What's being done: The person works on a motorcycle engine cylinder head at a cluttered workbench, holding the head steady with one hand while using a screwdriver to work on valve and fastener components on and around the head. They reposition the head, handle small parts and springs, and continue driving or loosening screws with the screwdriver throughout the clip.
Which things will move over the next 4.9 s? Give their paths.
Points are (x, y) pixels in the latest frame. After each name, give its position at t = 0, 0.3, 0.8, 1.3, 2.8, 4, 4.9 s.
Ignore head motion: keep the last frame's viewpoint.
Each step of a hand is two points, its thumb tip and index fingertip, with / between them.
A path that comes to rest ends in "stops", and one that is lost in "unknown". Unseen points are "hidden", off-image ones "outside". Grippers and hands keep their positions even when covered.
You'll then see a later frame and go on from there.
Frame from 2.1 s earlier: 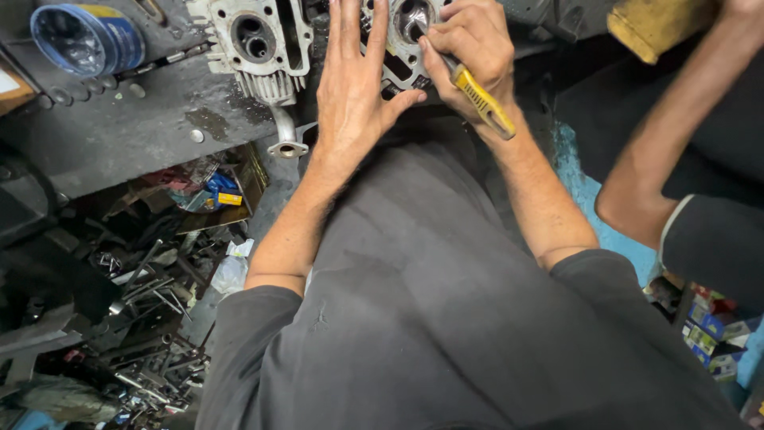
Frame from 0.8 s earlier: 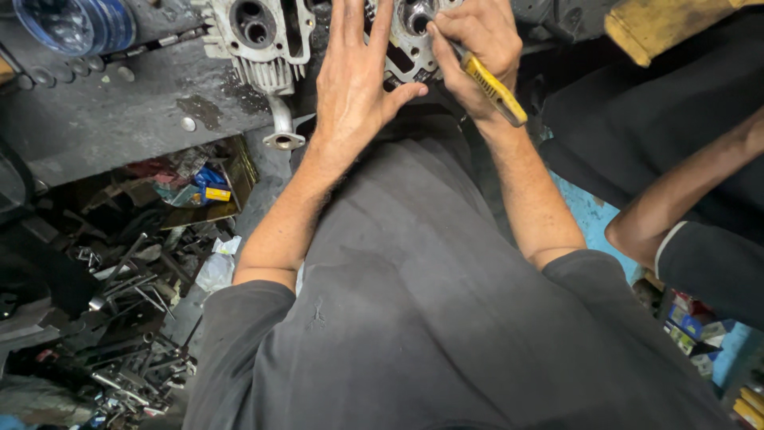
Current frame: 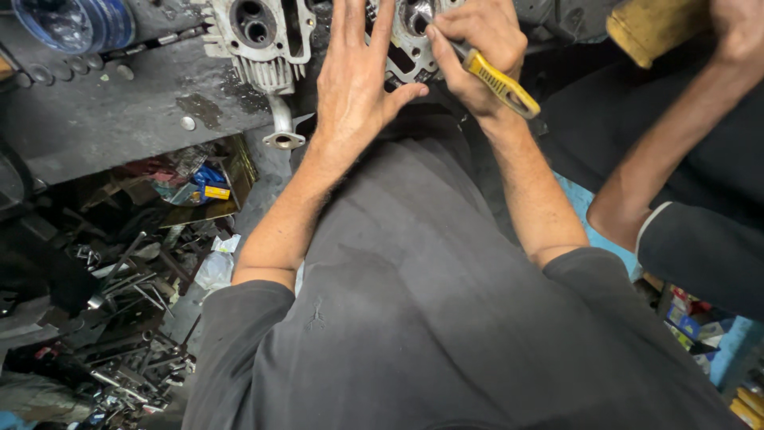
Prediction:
yellow utility knife: (492, 76) (489, 71) (484, 66) (496, 65) (478, 94) (500, 73) (518, 57)
grimy cylinder head: (405, 33) (404, 27) (403, 15) (410, 13) (410, 50) (415, 45) (420, 49)
left hand: (422, 92)/outside (419, 88)/outside (421, 83)/outside (427, 82)/outside (425, 98)/(395, 8) (430, 91)/(398, 12) (432, 93)/(398, 20)
right hand: (437, 30)/(445, 28) (430, 23)/(439, 22) (429, 11)/(440, 9) (442, 4)/(457, 9) (430, 40)/(436, 31) (452, 41)/(460, 35) (457, 43)/(463, 38)

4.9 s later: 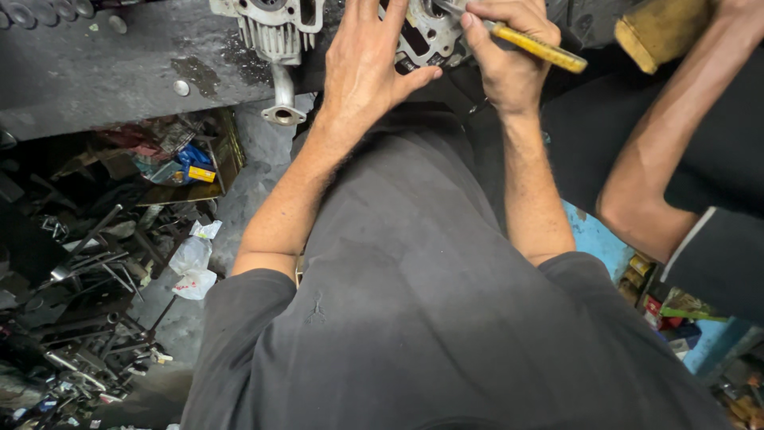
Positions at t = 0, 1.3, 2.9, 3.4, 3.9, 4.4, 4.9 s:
yellow utility knife: (525, 41) (540, 43) (592, 117) (613, 129) (615, 91) (539, 71) (518, 65)
grimy cylinder head: (425, 24) (430, 19) (482, 41) (478, 42) (474, 43) (459, 45) (410, 41)
left hand: (433, 74)/outside (433, 76)/outside outside unknown
right hand: (464, 20)/(471, 14) (467, 27)/(473, 26) (563, 111)/(572, 92) (584, 202)/(616, 77) (600, 172)/(616, 35) (524, 62)/(538, 26) (455, 59)/(453, 40)

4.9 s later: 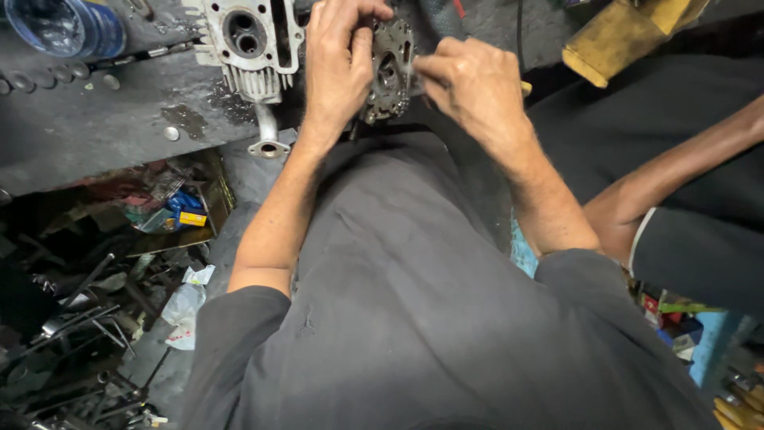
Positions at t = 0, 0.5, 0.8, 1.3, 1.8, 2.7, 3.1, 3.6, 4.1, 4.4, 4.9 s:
yellow utility knife: (477, 79) (451, 82) (445, 80) (434, 87) (430, 92) (439, 100) (435, 94) (412, 104) (408, 105) (408, 102) (419, 109)
grimy cylinder head: (382, 67) (359, 70) (359, 70) (362, 73) (366, 74) (363, 73) (354, 76) (352, 72) (359, 61) (361, 62) (356, 66)
left hand: (363, 28)/(379, 15) (349, 24)/(360, 14) (345, 23)/(356, 12) (347, 24)/(353, 14) (351, 22)/(351, 17) (342, 27)/(344, 18) (334, 28)/(334, 21) (331, 28)/(335, 16) (338, 18)/(352, 9) (342, 17)/(356, 10) (334, 22)/(342, 14)
right hand: (423, 79)/(419, 63) (406, 76)/(410, 72) (399, 80)/(402, 76) (401, 81)/(403, 77) (407, 88)/(406, 79) (397, 91)/(402, 83) (388, 94)/(391, 80) (387, 92)/(389, 84) (388, 93)/(390, 83) (388, 89)/(391, 78) (396, 95)/(400, 88)

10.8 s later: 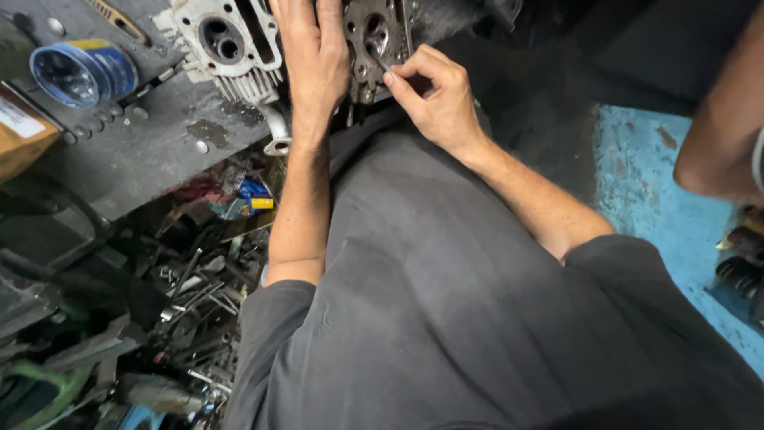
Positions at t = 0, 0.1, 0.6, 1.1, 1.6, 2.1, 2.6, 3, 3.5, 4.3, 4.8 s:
yellow utility knife: (415, 86) (420, 77) (426, 71) (418, 73) (425, 74) (426, 87) (433, 70) (430, 77) (443, 52) (482, 24) (465, 37)
grimy cylinder head: (372, 45) (372, 43) (370, 25) (364, 25) (373, 24) (375, 29) (381, 27) (384, 23) (381, 31) (355, 48) (348, 42)
right hand: (392, 70)/(403, 73) (394, 68)/(406, 71) (395, 65)/(401, 70) (390, 69)/(397, 74) (398, 71)/(409, 78) (398, 72)/(409, 77) (404, 70)/(411, 72) (406, 60)/(414, 60) (414, 48)/(419, 37) (389, 52)/(393, 39) (379, 45)/(386, 34)

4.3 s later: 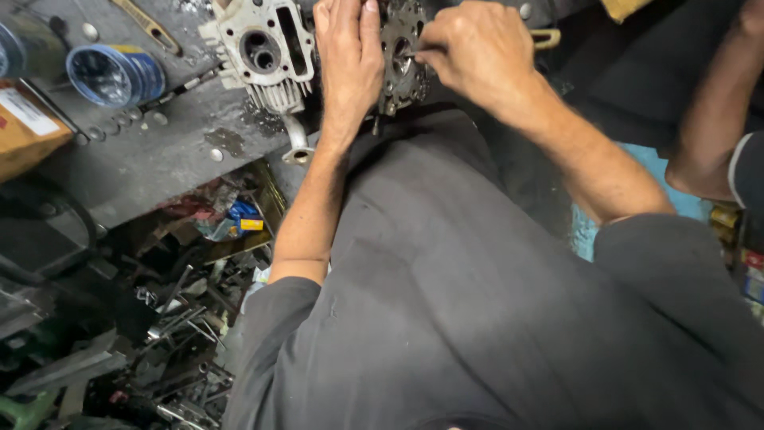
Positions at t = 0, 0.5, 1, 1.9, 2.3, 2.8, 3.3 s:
yellow utility knife: (507, 42) (492, 53) (483, 29) (511, 4) (515, 10) (508, 109) (511, 39)
grimy cylinder head: (396, 57) (390, 51) (400, 52) (438, 27) (412, 49) (424, 42) (444, 21)
left hand: (369, 5)/outside (366, 3)/outside (374, 1)/outside (429, 73)/(383, 21) (421, 96)/(353, 66) (442, 80)/(354, 40) (454, 100)/(375, 50)
right hand: (424, 62)/(429, 52) (416, 57)/(422, 48) (443, 41)/(446, 29) (478, 6)/(455, 7) (478, 3)/(470, 3) (472, 40)/(465, 54) (489, 11)/outside

